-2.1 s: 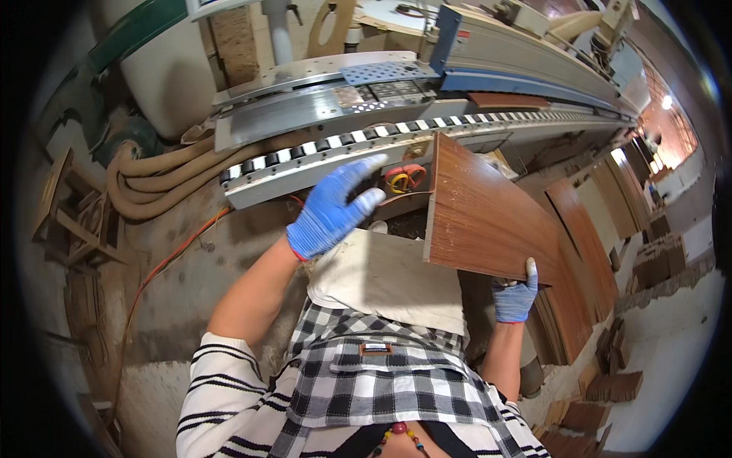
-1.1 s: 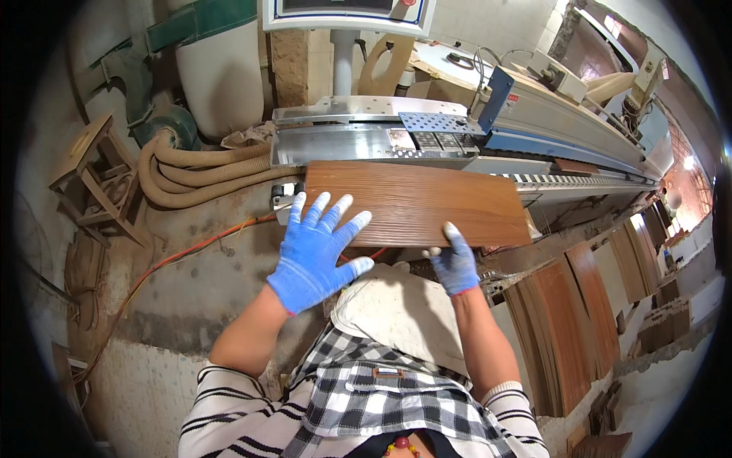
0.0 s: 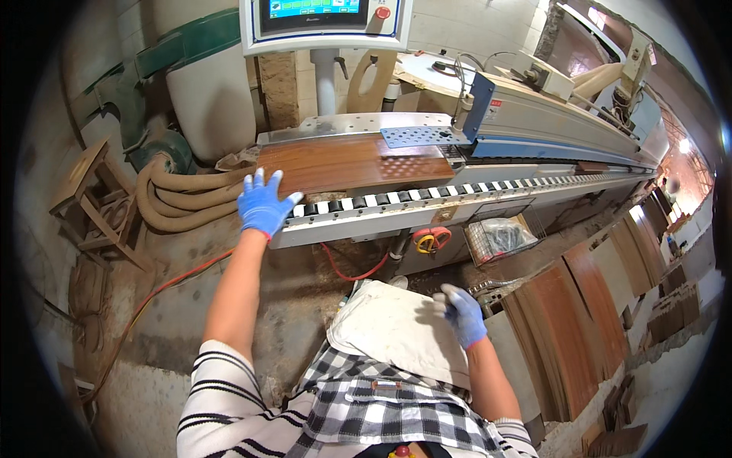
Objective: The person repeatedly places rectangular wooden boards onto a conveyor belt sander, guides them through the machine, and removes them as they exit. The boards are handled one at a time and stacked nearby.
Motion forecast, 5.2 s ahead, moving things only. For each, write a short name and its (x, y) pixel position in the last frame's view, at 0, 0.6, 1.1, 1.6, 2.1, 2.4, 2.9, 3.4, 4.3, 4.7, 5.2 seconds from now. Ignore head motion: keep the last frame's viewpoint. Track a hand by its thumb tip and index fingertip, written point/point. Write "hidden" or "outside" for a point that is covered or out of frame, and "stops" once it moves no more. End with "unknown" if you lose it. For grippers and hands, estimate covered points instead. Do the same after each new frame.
brown wooden board: (349, 164) (397, 166) (421, 169) (599, 172) stops
brown wooden board: (568, 330) (568, 330) (570, 334) (559, 335) (554, 340) (547, 340) (481, 271) (358, 190) (363, 174) (365, 167) (366, 167)
left hand: (298, 196)/(275, 174) (289, 193)/(276, 181) (344, 184)/(328, 168) (336, 187)/(326, 175) (337, 187)/(327, 178) (335, 188)/(326, 178) (365, 249)/(355, 204) (292, 220)/(281, 194) unknown
right hand: (451, 292)/(444, 287) (472, 321)/(466, 316) (520, 298)/(527, 279) (512, 316)/(513, 302) (561, 367)/(547, 365) (562, 388)/(550, 383) (527, 322)/(520, 316) (429, 234)/(414, 223) (439, 337)/(445, 323) stops

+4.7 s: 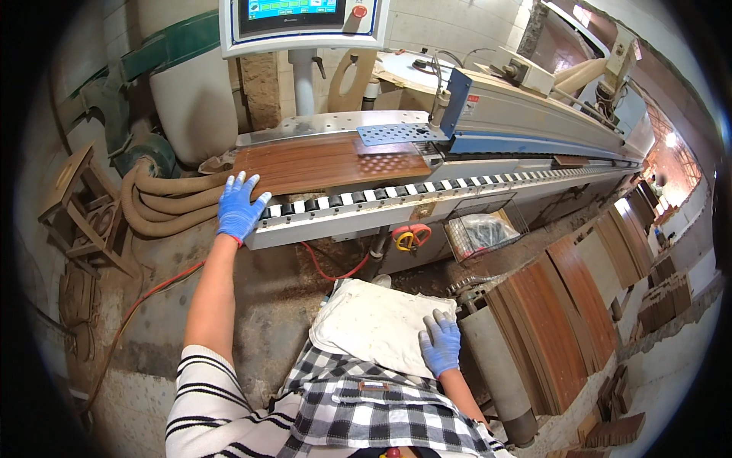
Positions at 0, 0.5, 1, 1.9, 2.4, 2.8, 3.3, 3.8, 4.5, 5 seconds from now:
brown wooden board: (332, 164) (335, 164) (352, 163) (570, 161) stops
brown wooden board: (551, 327) (551, 327) (551, 327) (543, 331) (531, 336) (514, 317) (369, 217) (329, 162) (335, 163) (336, 164)
left hand: (267, 197)/(253, 176) (249, 198)/(238, 181) (280, 192)/(267, 173) (314, 187)/(298, 169) (311, 187)/(296, 170) (319, 203)/(306, 177) (292, 251)/(284, 219) (274, 194)/(260, 175) (275, 195)/(262, 173) (268, 196)/(257, 176)
right hand: (423, 334)/(428, 319) (422, 334)/(427, 319) (487, 300)/(498, 283) (518, 337)/(508, 335) (541, 370)/(526, 366) (537, 362)/(530, 359) (413, 244)/(405, 242) (430, 290)/(426, 278) (430, 334)/(436, 319) (429, 334)/(436, 319)

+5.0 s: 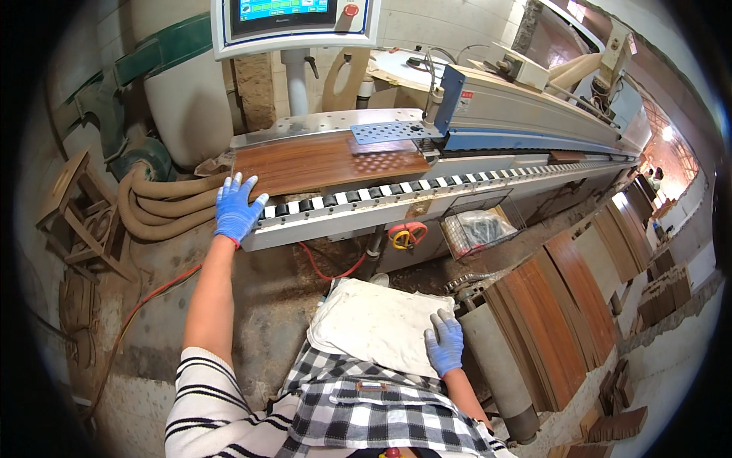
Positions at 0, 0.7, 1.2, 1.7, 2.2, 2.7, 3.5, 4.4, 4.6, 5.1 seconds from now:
brown wooden board: (331, 164) (340, 161) (383, 162) (564, 158) stops
brown wooden board: (550, 326) (550, 326) (552, 326) (540, 331) (533, 331) (506, 304) (322, 176) (334, 164) stops
left hand: (263, 198)/(252, 178) (262, 196)/(252, 176) (314, 185)/(296, 164) (310, 187)/(294, 167) (309, 187)/(295, 170) (319, 214)/(308, 182) (265, 208)/(253, 186) (269, 195)/(254, 175) (268, 196)/(253, 176) (255, 198)/(246, 177)
right hand: (428, 333)/(434, 317) (435, 329)/(440, 315) (499, 290)/(504, 270) (488, 327)/(494, 314) (537, 358)/(524, 356) (530, 347)/(523, 340) (407, 252)/(392, 243) (421, 337)/(428, 321) unknown

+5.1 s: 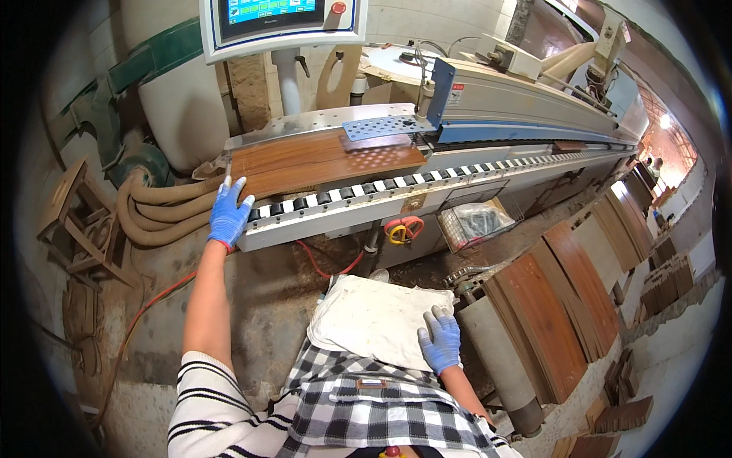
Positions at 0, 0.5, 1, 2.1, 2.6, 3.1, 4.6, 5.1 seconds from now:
brown wooden board: (325, 161) (332, 159) (378, 157) (588, 152) stops
brown wooden board: (548, 319) (548, 319) (551, 319) (531, 326) (508, 305) (354, 210) (357, 165) (357, 168)
left hand: (251, 199)/(241, 178) (249, 198)/(243, 179) (307, 183)/(292, 165) unknown
right hand: (421, 332)/(427, 315) (429, 328)/(435, 312) (494, 285)/(500, 263) (536, 356)/(519, 354) (534, 347)/(526, 343) (399, 225)/(395, 223) unknown

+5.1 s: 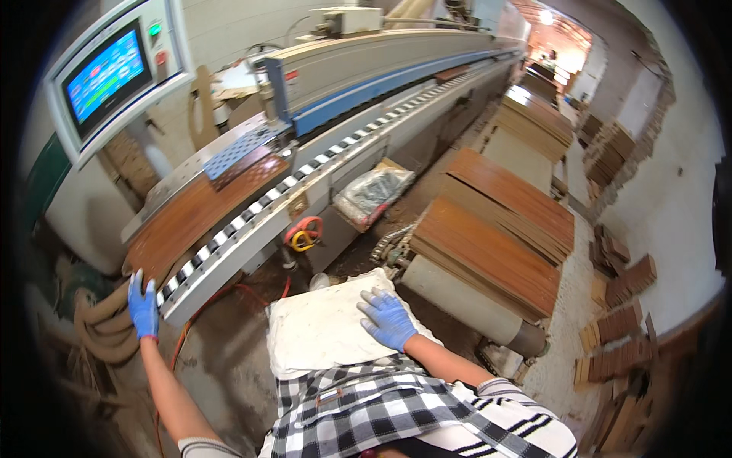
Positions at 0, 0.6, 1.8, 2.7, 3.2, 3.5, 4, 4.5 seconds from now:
brown wooden board: (204, 214) (170, 215) (314, 116) stops
brown wooden board: (489, 252) (489, 252) (493, 256) (346, 241) (200, 233) (191, 215) stops
left hand: (149, 284)/(139, 271) (167, 269)/(151, 254) (190, 244)/(174, 232) (230, 291)/(204, 257) (176, 298)/(157, 281) (169, 270)/(155, 259) (171, 270)/(154, 259) (163, 276)/(148, 264)
right hand: (365, 322)/(361, 305) (385, 294)/(384, 277) (498, 285)/(487, 287) (411, 265)/(405, 263) (279, 235)/(269, 233) (334, 285)/(329, 272) (369, 320)/(367, 300) (369, 321)/(367, 301)

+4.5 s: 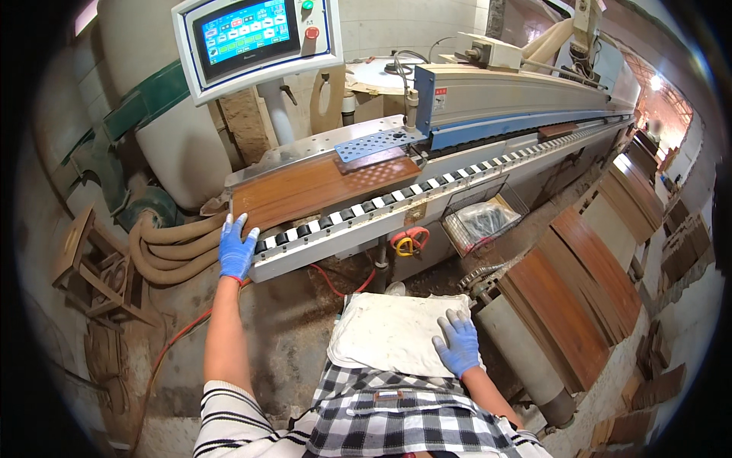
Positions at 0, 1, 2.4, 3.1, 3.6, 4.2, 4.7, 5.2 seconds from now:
brown wooden board: (320, 188) (344, 183) (550, 140) stops
brown wooden board: (563, 311) (565, 315) (538, 317) (343, 221) (331, 205) (321, 191) stops
left hand: (255, 231)/(243, 215) (271, 224)/(259, 204) (294, 220)/(280, 202) (277, 263)/(264, 238) unknown
right hand: (436, 340)/(442, 321) (508, 283)/(509, 265) (556, 353)/(549, 351) (387, 234)/(381, 232) (437, 315)/(441, 295) (442, 336)/(447, 317) stops

